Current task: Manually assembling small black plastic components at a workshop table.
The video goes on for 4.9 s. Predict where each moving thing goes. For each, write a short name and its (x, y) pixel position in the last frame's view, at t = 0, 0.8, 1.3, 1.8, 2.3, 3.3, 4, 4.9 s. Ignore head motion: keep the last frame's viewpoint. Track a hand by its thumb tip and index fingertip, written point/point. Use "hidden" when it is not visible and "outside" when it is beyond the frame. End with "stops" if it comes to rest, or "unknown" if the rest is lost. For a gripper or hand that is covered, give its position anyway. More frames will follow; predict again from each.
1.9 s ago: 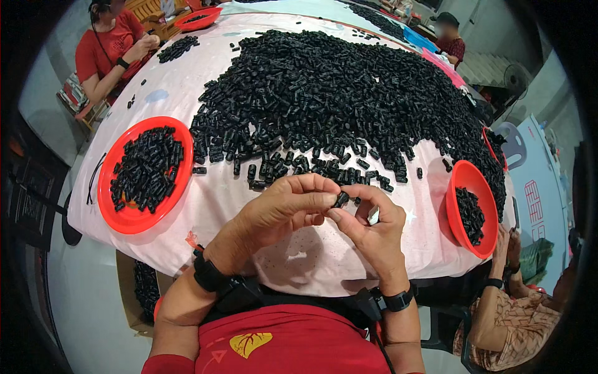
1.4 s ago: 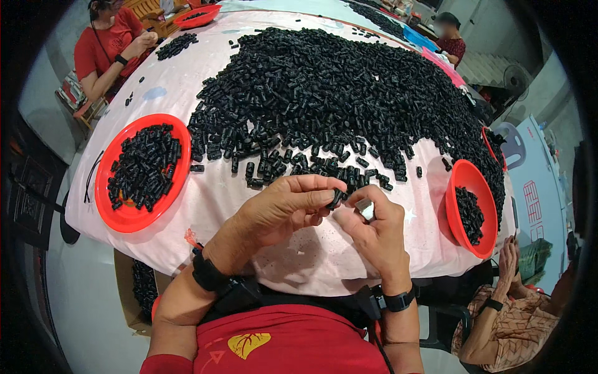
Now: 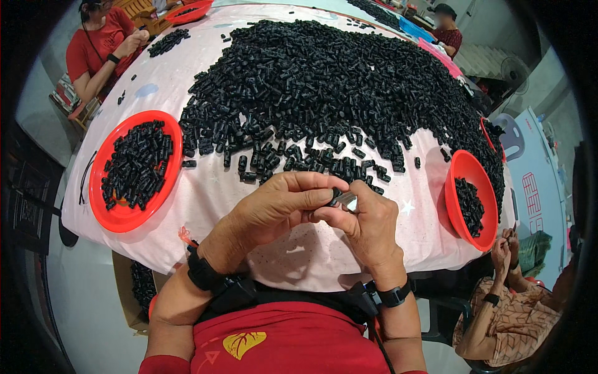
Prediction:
small black plastic component: (335, 197) (336, 197) (335, 196) (334, 196) (335, 196) (334, 196) (330, 192) (328, 183)
small silver metal tool: (348, 202) (349, 201) (346, 201) (351, 201) (348, 201) (348, 200) (362, 206) (361, 207)
right hand: (316, 216)/(345, 201) (316, 216)/(346, 203) (315, 214)/(346, 204) (317, 215)/(349, 204) (316, 214)/(348, 205) (316, 214)/(348, 205) (323, 207)/(346, 197) (329, 204)/(347, 194)

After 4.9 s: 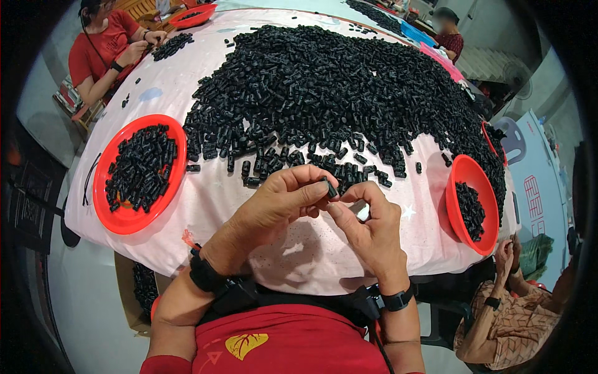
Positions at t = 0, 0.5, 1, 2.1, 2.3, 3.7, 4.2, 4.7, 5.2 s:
small black plastic component: (329, 188) (337, 200) (338, 200) (337, 200) (337, 200) stops
small silver metal tool: (362, 211) (354, 206) (351, 205) (350, 205) (351, 205) (348, 205) (347, 206) (344, 208) (353, 210)
left hand: (324, 188)/(335, 186) (332, 199)/(347, 191) (330, 199)/(343, 192) (329, 200)/(341, 192) (329, 201)/(341, 193) (328, 200)/(340, 192) stops
right hand: (330, 208)/(348, 199) (321, 219)/(349, 204) (320, 219)/(350, 208) (319, 219)/(351, 210) (320, 219)/(351, 210) (319, 218)/(350, 209) (318, 219)/(348, 211) (316, 221)/(345, 211) (320, 218)/(345, 205)

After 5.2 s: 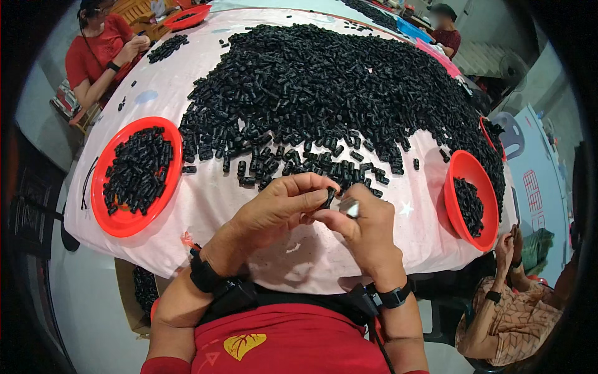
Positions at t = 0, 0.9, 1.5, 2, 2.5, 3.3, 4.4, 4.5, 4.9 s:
small black plastic component: (329, 197) (328, 192) (332, 199) (334, 199) (282, 143) hidden hidden hidden hidden
small black plastic component: hidden hidden hidden hidden (292, 204) (291, 197) (328, 202) stops
small silver metal tool: (349, 208) (357, 209) (346, 203) (347, 205) (370, 209) (362, 196) (345, 207) (345, 207) (350, 207)
left hand: (323, 194)/(335, 187) (320, 188)/(333, 182) (327, 198)/(340, 190) (326, 197)/(340, 190) (276, 142)/(283, 139) (293, 198)/(291, 190) (321, 196)/(336, 196) (322, 197)/(337, 196) (326, 191)/(341, 186)
right hand: (317, 216)/(341, 203) (323, 211)/(343, 198) (315, 221)/(346, 204) (314, 218)/(343, 206) (338, 205)/(355, 210) (346, 195)/(351, 200) (313, 220)/(341, 211) (313, 221)/(340, 211) (317, 215)/(340, 203)

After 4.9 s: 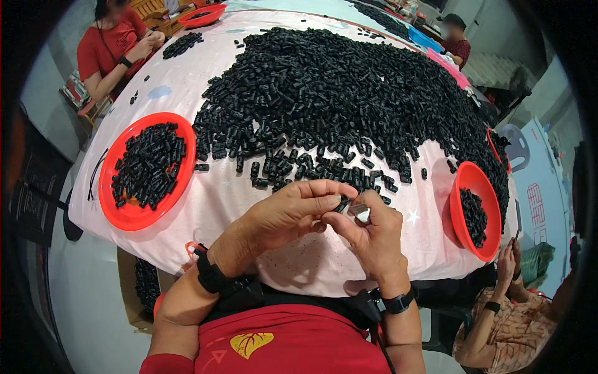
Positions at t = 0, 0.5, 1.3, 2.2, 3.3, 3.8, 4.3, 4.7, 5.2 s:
small silver metal tool: (360, 212) (379, 210) (380, 212) (363, 211) (361, 210) (358, 209) (353, 212) (357, 209) (369, 217)
left hand: (338, 195)/(352, 192) (334, 192)/(338, 195) (340, 198)/(342, 203) (342, 201)/(353, 195) (340, 200)/(354, 195) (338, 199)/(352, 193) (338, 198)/(350, 193) (337, 198)/(349, 192) (332, 193)/(342, 192)
right hand: (328, 218)/(351, 208) (353, 200)/(354, 199) (354, 201)/(352, 192) (329, 221)/(355, 212) (329, 220)/(358, 213) (328, 218)/(357, 212) (327, 217)/(352, 213) (327, 217)/(354, 212) (342, 210)/(353, 194)

